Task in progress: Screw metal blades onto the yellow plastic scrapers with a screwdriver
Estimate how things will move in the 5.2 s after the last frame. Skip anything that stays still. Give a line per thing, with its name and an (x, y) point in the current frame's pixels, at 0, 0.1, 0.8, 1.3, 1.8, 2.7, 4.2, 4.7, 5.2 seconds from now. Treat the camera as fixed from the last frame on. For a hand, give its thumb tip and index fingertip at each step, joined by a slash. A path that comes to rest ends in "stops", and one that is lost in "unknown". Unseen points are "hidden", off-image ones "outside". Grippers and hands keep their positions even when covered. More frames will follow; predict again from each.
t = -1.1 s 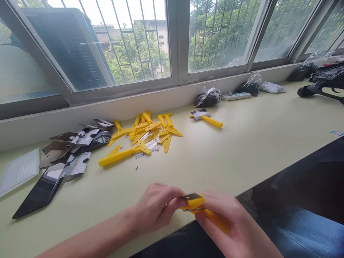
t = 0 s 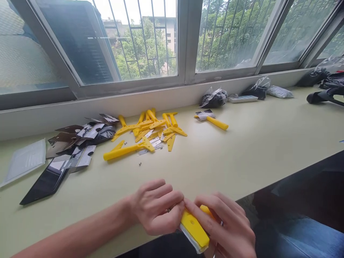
yellow plastic scraper with blade: (200, 224) (198, 212) (178, 185) (172, 180) (174, 182) (170, 186) (185, 184) (180, 181) (172, 179)
yellow clamp plate: (171, 143) (171, 143) (171, 143) (180, 145) (172, 151) (154, 178) (171, 186) (161, 182) (157, 182)
thin screwdriver: (214, 254) (210, 248) (183, 142) (184, 146) (185, 150) (166, 173) hidden (183, 182) (183, 171)
left hand: (182, 208)/(181, 215) (184, 209)/(184, 214) (163, 170)/(163, 179) (156, 166)/(156, 174) (158, 168)/(158, 174) (156, 174)/(156, 172) (164, 195)/(158, 200) (163, 181)/(164, 184) (161, 176)/(162, 179)
right hand: (196, 218)/(187, 204) (196, 213)/(189, 202) (173, 146)/(179, 145) (174, 138)/(179, 139) (174, 153)/(179, 157) (156, 178)/(157, 178) (172, 189)/(172, 188) (169, 179)/(169, 178) (173, 173)/(174, 168)

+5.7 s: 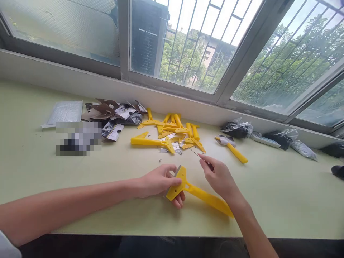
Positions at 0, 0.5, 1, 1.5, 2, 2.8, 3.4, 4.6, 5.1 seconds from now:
yellow plastic scraper with blade: (198, 192) (197, 194) (194, 186) (193, 186) (194, 186) (194, 187) (201, 187) (202, 185) (201, 184)
yellow clamp plate: (177, 183) (178, 188) (177, 185) (177, 184) (177, 184) (178, 184) (188, 178) (195, 196) (195, 195)
thin screwdriver: (203, 159) (204, 156) (201, 147) (200, 147) (200, 146) (212, 182) (235, 185) (231, 208) (238, 208)
small metal screw: hidden hidden hidden hidden hidden (183, 173) (202, 167) hidden hidden
left hand: (190, 179)/(183, 180) (190, 184)/(184, 184) (186, 182)/(183, 180) (184, 182)/(183, 180) (185, 181)/(181, 178) (187, 180)/(182, 179) (184, 182)/(180, 184) (181, 193)/(193, 193) (181, 194)/(194, 195)
right hand: (200, 160)/(197, 157) (198, 151)/(196, 153) (197, 143)/(197, 151) (197, 145)/(197, 152) (197, 145)/(198, 152) (211, 179)/(209, 181) (238, 181)/(233, 182) (232, 205)/(229, 206) (239, 208)/(237, 205)

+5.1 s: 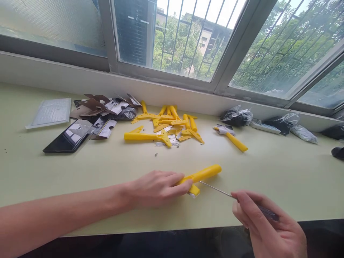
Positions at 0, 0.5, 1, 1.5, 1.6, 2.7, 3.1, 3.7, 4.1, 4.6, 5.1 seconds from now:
yellow plastic scraper with blade: (198, 176) (198, 176) (210, 171) (209, 170) (208, 170) (191, 171) stops
yellow clamp plate: (192, 188) (192, 189) hidden hidden hidden (173, 170) stops
thin screwdriver: (238, 199) (226, 179) (170, 154) (167, 156) (167, 156) (208, 165) (205, 168) (205, 169) (204, 171) (203, 172) (201, 174)
small metal screw: (156, 155) (156, 155) (156, 155) (156, 155) (156, 155) (182, 157) (180, 161) stops
left hand: (178, 188)/(192, 189) (179, 190)/(189, 189) (184, 195)/(192, 198) (184, 197)/(190, 200) (184, 197)/(190, 199) (185, 168)/(178, 165) stops
right hand: (239, 199)/(236, 195) (229, 176)/(225, 178) (167, 154)/(165, 159) (163, 155)/(160, 161) (162, 155)/(160, 161) (208, 164)/(210, 162) (204, 167)/(204, 164) (204, 169)/(204, 167) (202, 170)/(202, 169) (202, 173)/(202, 170) (201, 174)/(200, 173)

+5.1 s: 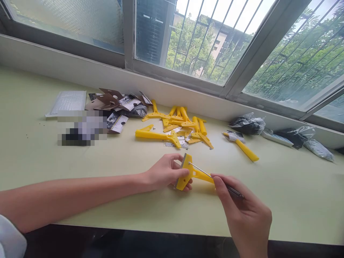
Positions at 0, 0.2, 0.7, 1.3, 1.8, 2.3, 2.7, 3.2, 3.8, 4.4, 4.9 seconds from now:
yellow plastic scraper with blade: (201, 176) (201, 175) (201, 176) (201, 177) (201, 177) (201, 176) (201, 176) (200, 175) (198, 173) (200, 172) (193, 171)
thin screwdriver: (216, 179) (216, 182) (217, 182) (219, 182) (218, 182) (218, 180) (212, 165) (200, 159) (198, 157) (199, 151) (196, 154)
small metal screw: (190, 163) (190, 165) (190, 164) (190, 167) (190, 167) (190, 166) (189, 164) (186, 163) (184, 164) stops
left hand: (198, 171)/(188, 167) (198, 171)/(188, 167) (198, 171)/(189, 169) (197, 172)/(189, 169) (198, 172)/(190, 169) (197, 172)/(190, 169) (198, 172)/(188, 169) (195, 172)/(188, 166) (192, 170)/(187, 164) (190, 169)/(187, 163) (190, 168)/(187, 163)
right hand: (216, 180)/(214, 178) (216, 182)/(215, 180) (217, 178)/(216, 178) (221, 176)/(219, 179) (220, 175)/(217, 179) (219, 175)/(216, 179) (211, 161)/(210, 171) (204, 145)/(192, 147) (203, 149)/(195, 138) (208, 149)/(200, 142) (197, 153)/(192, 141)

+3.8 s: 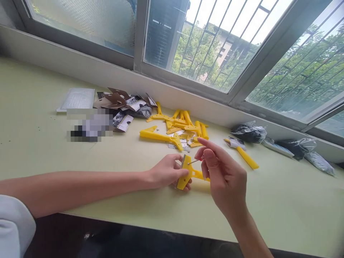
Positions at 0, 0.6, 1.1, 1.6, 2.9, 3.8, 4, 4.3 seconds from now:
right hand: (207, 152)/(199, 140) (211, 152)/(204, 145) (201, 154)/(196, 143) (198, 157)/(196, 152) (202, 159)/(206, 163) (206, 165)/(195, 156) (204, 163)/(206, 169) (200, 162)/(210, 170)

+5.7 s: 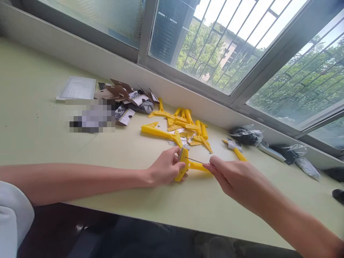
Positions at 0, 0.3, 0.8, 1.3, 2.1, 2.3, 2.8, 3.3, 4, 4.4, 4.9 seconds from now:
yellow plastic scraper with blade: (197, 166) (197, 163) (202, 161) (200, 164) (198, 162) (198, 162) (197, 161) (199, 162) (201, 164) (209, 173) (206, 182)
yellow clamp plate: (183, 165) (183, 161) (184, 161) (184, 162) (181, 160) (181, 159) (182, 159) (184, 159) (184, 159) (194, 164) (190, 181)
thin screwdriver: (205, 165) (208, 168) (209, 173) (241, 121) (225, 133) (218, 136) (214, 133) (221, 139) (222, 138) (224, 142) (207, 153)
small metal screw: (185, 157) (187, 156) (188, 153) (186, 154) (184, 152) (183, 152) (184, 152) (187, 152) (187, 153) (189, 166) (193, 185)
left hand: (188, 164)/(182, 160) (186, 163)/(182, 161) (190, 162)/(184, 158) (190, 158)/(180, 156) (184, 161)/(179, 154) (184, 162)/(181, 154) (184, 161)/(180, 154) (186, 161)/(182, 154) (184, 163)/(183, 153) (191, 171)/(187, 167) (182, 169)/(191, 167)
right hand: (208, 166)/(221, 177) (205, 163)/(217, 179) (207, 166)/(210, 180) (236, 115)/(234, 126) (224, 131)/(217, 135) (219, 133)/(213, 136) (215, 132)/(209, 135) (227, 135)/(221, 138) (231, 135)/(223, 138) (241, 135)/(229, 142) (217, 139)/(210, 148)

